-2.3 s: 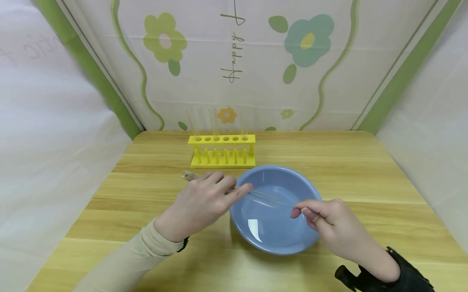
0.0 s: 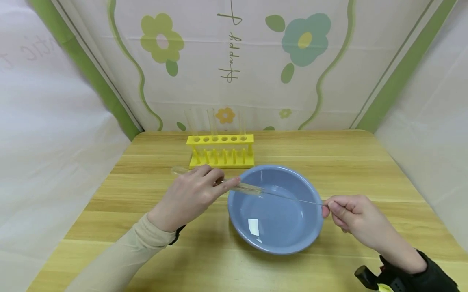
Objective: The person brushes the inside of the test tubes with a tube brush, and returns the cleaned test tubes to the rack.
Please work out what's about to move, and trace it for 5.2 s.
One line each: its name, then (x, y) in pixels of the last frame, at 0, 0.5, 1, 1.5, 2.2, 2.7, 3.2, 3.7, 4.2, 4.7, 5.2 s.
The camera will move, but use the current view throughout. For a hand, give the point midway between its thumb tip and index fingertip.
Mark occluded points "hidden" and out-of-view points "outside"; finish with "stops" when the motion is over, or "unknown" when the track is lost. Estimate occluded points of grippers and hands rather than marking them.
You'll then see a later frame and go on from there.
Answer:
wire-handled tube brush: (280, 195) (295, 203) (306, 208) (313, 211) (322, 208) (325, 205) (323, 204) (324, 204) (323, 205) (319, 207) (319, 207)
clear glass test tube: (218, 182) (219, 184) (217, 187) (212, 188) (204, 179) (217, 162) (220, 120) (228, 112) (231, 115) (232, 123) (233, 131)
left hand: (228, 182) (225, 183) (224, 186) (221, 187) (219, 188) (225, 165) (225, 115) (232, 106) (234, 111) (235, 116) (234, 123)
right hand: (329, 213) (340, 218) (351, 223) (361, 225) (372, 221) (377, 220) (376, 219) (376, 218) (373, 218) (369, 221) (368, 222)

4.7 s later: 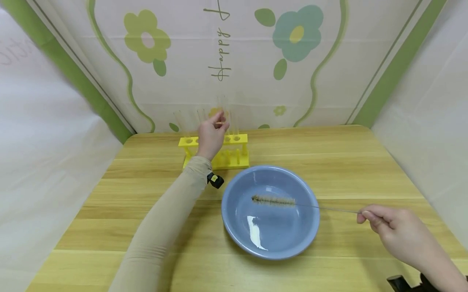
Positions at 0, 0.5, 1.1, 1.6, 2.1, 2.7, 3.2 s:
clear glass test tube: (224, 122) (226, 131) (227, 133) (227, 134) hidden hidden hidden
left hand: (227, 116) (227, 122) (227, 126) (225, 125) (235, 127) (238, 122) unknown
right hand: (367, 221) (365, 222) (365, 222) (365, 222) (365, 222) (355, 218) unknown

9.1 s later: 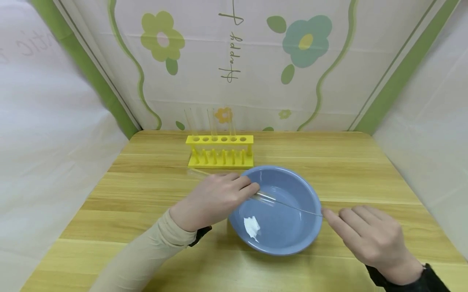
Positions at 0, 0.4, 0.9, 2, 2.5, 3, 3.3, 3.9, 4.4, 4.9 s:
wire-handled tube brush: (276, 201) (269, 201) (263, 204) (256, 189) (255, 190) (259, 190) (263, 190) (272, 192) (279, 194) (285, 196)
clear glass test tube: (232, 186) (241, 190) (246, 195) (237, 182) (235, 182) (233, 180) (232, 180) (228, 178) (224, 178) (222, 177)
left hand: (252, 192) (259, 195) (264, 196) (253, 182) (251, 181) (250, 180) (248, 179) (241, 178) (238, 178) (237, 178)
right hand: (337, 213) (324, 210) (312, 212) (294, 206) (296, 210) (303, 213) (308, 213) (316, 214) (323, 216) (332, 217)

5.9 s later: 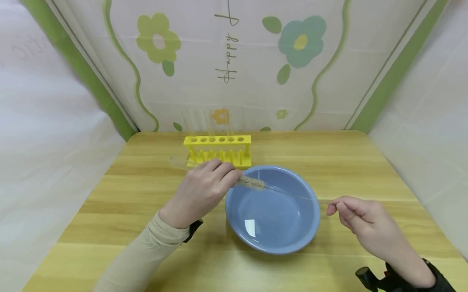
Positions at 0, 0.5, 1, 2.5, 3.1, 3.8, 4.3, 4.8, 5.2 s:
wire-handled tube brush: (285, 193) (284, 195) (279, 191) (253, 196) (251, 193) (248, 192) (251, 193) (259, 191) (266, 193)
clear glass test tube: (217, 174) (217, 176) (210, 173) (235, 187) (232, 187) (228, 186) (229, 186) (226, 182) (222, 181)
left hand: (234, 175) (235, 176) (230, 174) (252, 190) (251, 192) (247, 192) (248, 190) (246, 185) (239, 182)
right hand: (335, 214) (334, 209) (325, 207) (296, 204) (294, 200) (291, 203) (295, 210) (306, 211) (314, 212)

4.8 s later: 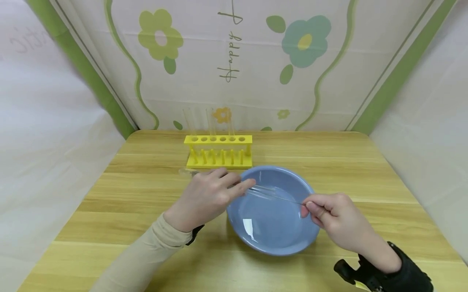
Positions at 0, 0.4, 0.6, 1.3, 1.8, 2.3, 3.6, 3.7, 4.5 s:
wire-handled tube brush: (261, 192) (268, 194) (272, 194) (279, 196) (282, 197) (285, 198) (285, 204) (285, 204) (279, 205)
clear glass test tube: (228, 182) (224, 182) (223, 181) (217, 179) (215, 179) (214, 179) (213, 182) stops
left hand: (248, 186) (241, 183) (241, 182) (239, 184) (236, 181) (233, 180) (234, 183) stops
right hand: (308, 214) (316, 215) (320, 215) (326, 216) (333, 217) (339, 219) (333, 220) (334, 220) (340, 217)

